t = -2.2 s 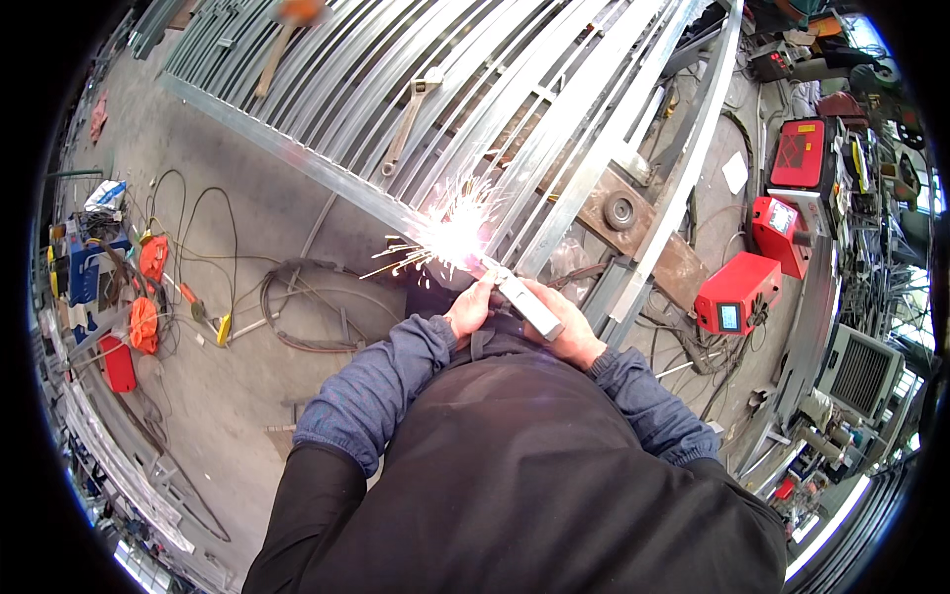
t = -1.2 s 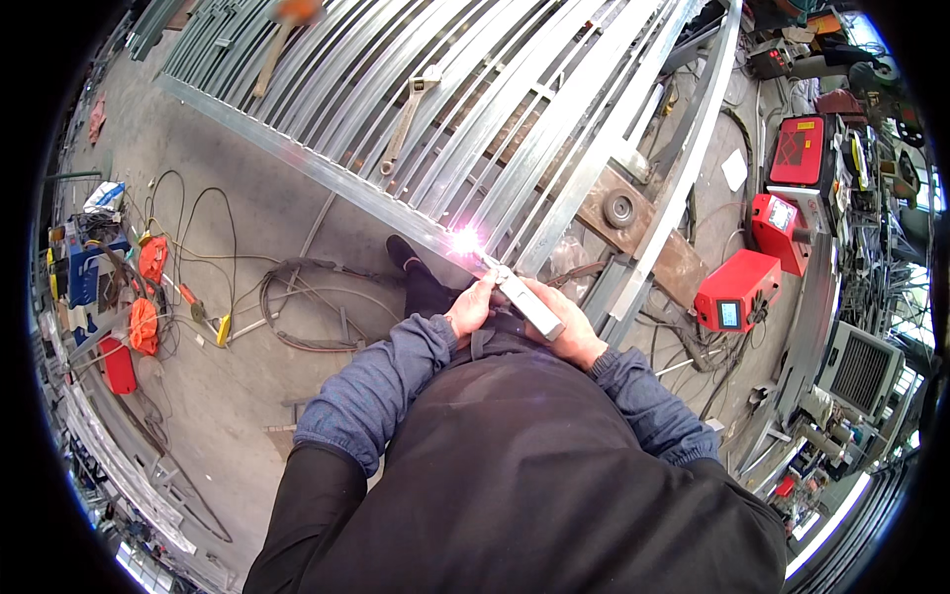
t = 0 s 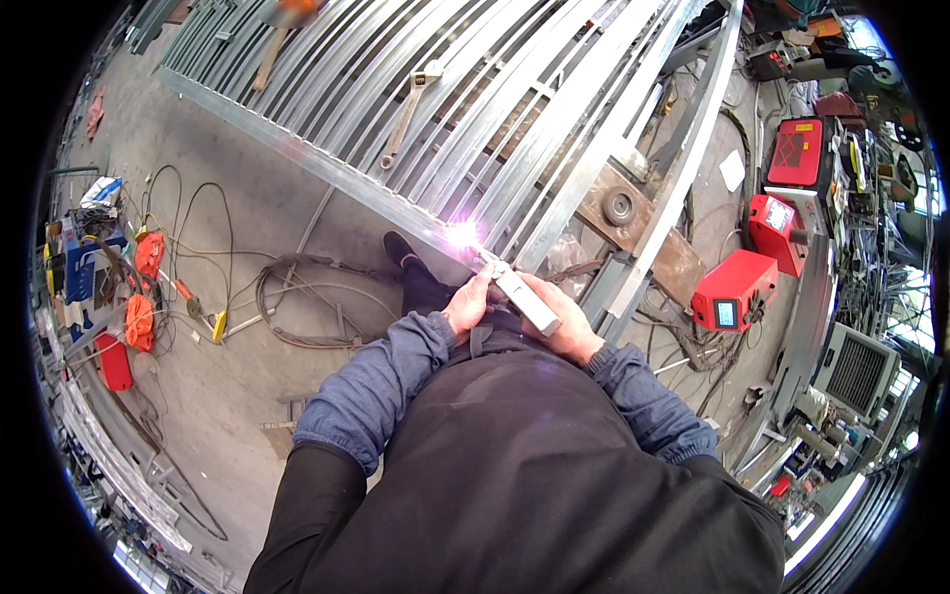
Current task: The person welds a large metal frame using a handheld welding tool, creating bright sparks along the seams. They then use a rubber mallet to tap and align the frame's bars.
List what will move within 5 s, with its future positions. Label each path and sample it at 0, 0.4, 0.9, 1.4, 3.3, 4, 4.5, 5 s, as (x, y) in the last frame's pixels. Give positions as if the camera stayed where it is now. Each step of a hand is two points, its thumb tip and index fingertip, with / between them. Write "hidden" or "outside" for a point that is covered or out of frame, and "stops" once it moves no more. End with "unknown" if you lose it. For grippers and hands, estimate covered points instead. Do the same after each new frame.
handheld welding gun: (522, 297) (524, 300) (525, 301) (544, 315) stops
left hand: (488, 263)/(509, 274) (490, 267)/(507, 276) (492, 267)/(508, 278) (515, 279)/(525, 296) stops
right hand: (526, 326)/(519, 274) (527, 327)/(519, 276) (529, 330)/(521, 279) (547, 340)/(543, 292) stops

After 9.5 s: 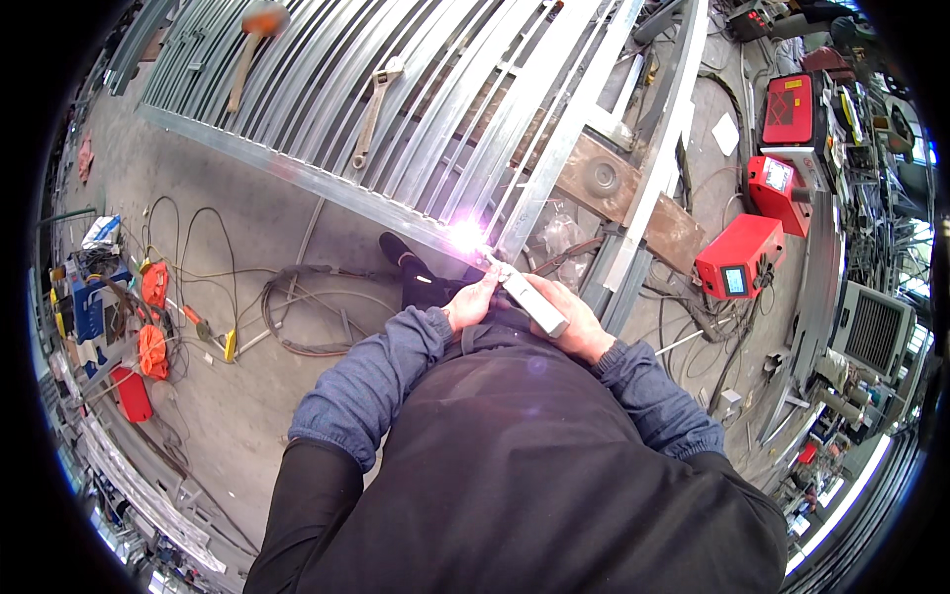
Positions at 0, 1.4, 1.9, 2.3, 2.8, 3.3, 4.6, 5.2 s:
handheld welding gun: (530, 298) (541, 308) (543, 307) (544, 306) (544, 306) (546, 309) (657, 264) (745, 179)
left hand: (496, 265)/(513, 278) (509, 272)/(521, 291) (507, 273)/(519, 290) (507, 274)/(518, 290) (509, 273)/(520, 290) (511, 276)/(521, 291) (475, 276)/(490, 303) (350, 253)/(364, 240)
right hand: (532, 326)/(526, 277) (540, 338)/(537, 285) (539, 335)/(536, 285) (541, 337)/(537, 286) (540, 338)/(538, 286) (541, 339)/(539, 286) (602, 289)/(629, 246) (735, 175)/(730, 177)

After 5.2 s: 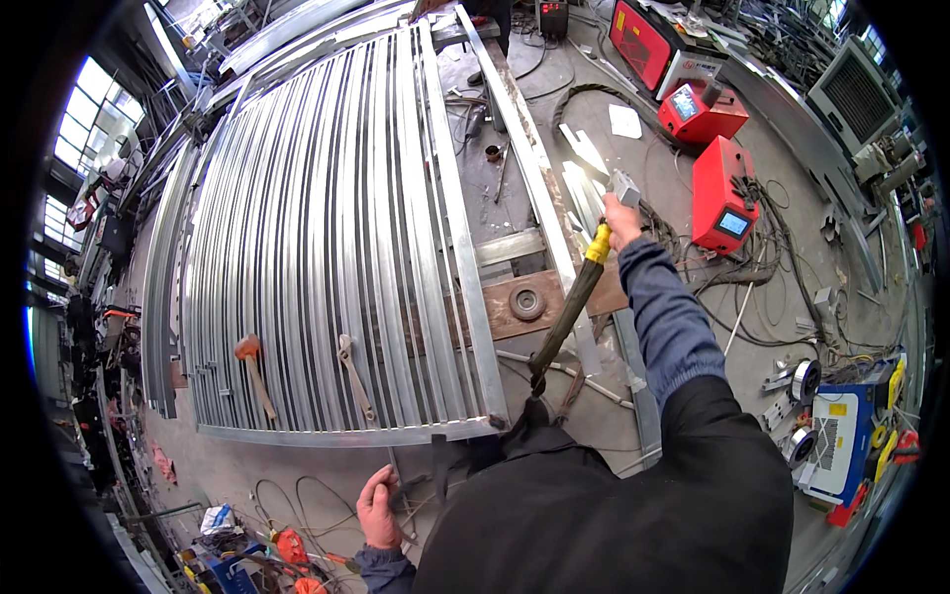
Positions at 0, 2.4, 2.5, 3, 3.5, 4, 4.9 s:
handheld welding gun: (620, 193) (596, 224) stops
adjustable wrench: (356, 379) (355, 371) (350, 370) (355, 365) (395, 408) (440, 444) (453, 449)
right hand: (620, 191)/(620, 195) (370, 388)/(384, 373) (366, 386)/(378, 370) (371, 378)/(382, 373) (412, 423)/(425, 421) (448, 457)/(465, 453) (457, 462)/(472, 459)

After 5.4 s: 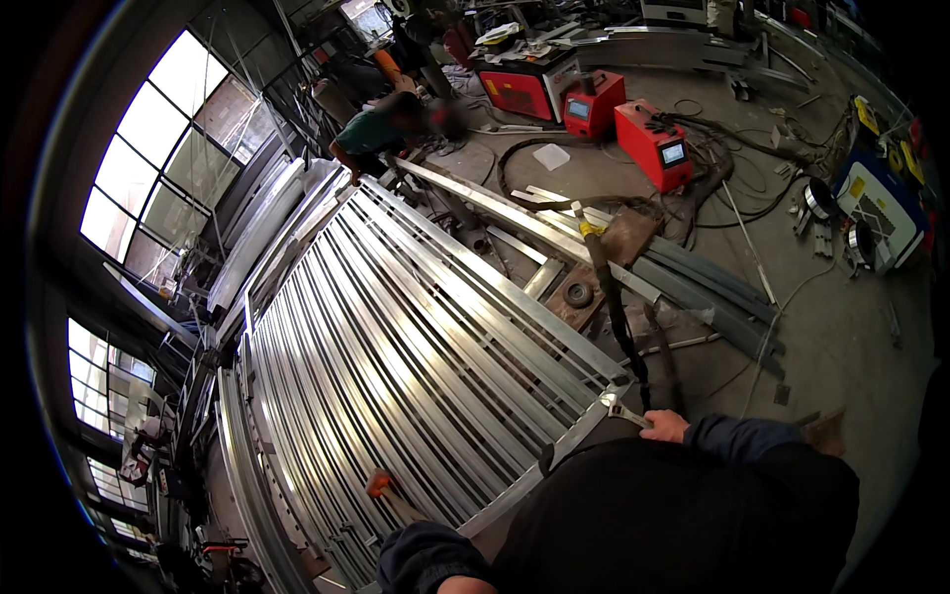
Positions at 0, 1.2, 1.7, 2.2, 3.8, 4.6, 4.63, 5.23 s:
adjustable wrench: (632, 416) (644, 402) (643, 402) (647, 400) (635, 373) (558, 346) stops
left hand: outside outside outside (659, 455)/(671, 460) (685, 524)/(727, 495) (552, 562)/(549, 558) (556, 566)/(553, 563) (506, 539)/(504, 536)
right hand: (642, 433)/(650, 426) (653, 420)/(663, 414) (653, 417)/(661, 411) (655, 416)/(665, 410) (628, 367)/(629, 354) (578, 353)/(577, 342) (579, 352)/(576, 340) (662, 374)/(655, 361)

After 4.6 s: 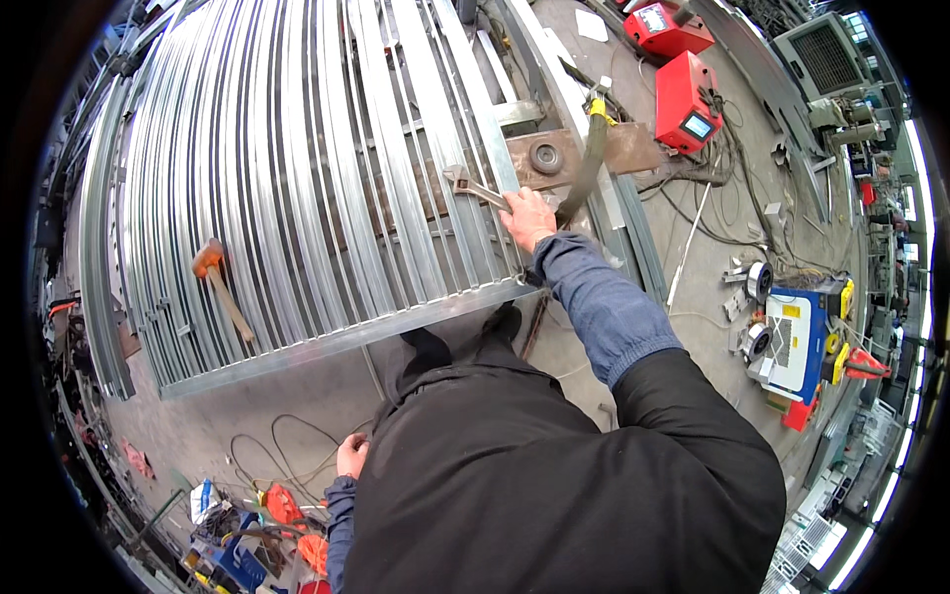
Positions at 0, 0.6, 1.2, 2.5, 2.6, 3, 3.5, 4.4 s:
orange mallet with wooden handle: (221, 290) (221, 290) (220, 289) (265, 294) (270, 276) (276, 269) (255, 279) (255, 279)
short silver metal tube piece: (184, 330) (184, 330) (184, 330) (184, 330) (184, 330) (184, 330) (184, 330) (127, 339)
left hand: (365, 438)/(362, 431) (321, 382)/(319, 376) (255, 314)/(237, 316) (268, 391)/(261, 376) (263, 417)/(259, 407) (279, 503)/(280, 500) (245, 470)/(245, 464) (166, 418)/(163, 411)
right hand: (502, 214)/(507, 198) (567, 296)/(568, 277) (574, 392)/(579, 386) (285, 297)/(287, 280) (287, 287)/(291, 268) (288, 275)/(294, 250) (198, 335)/(193, 320) (139, 341)/(140, 333)

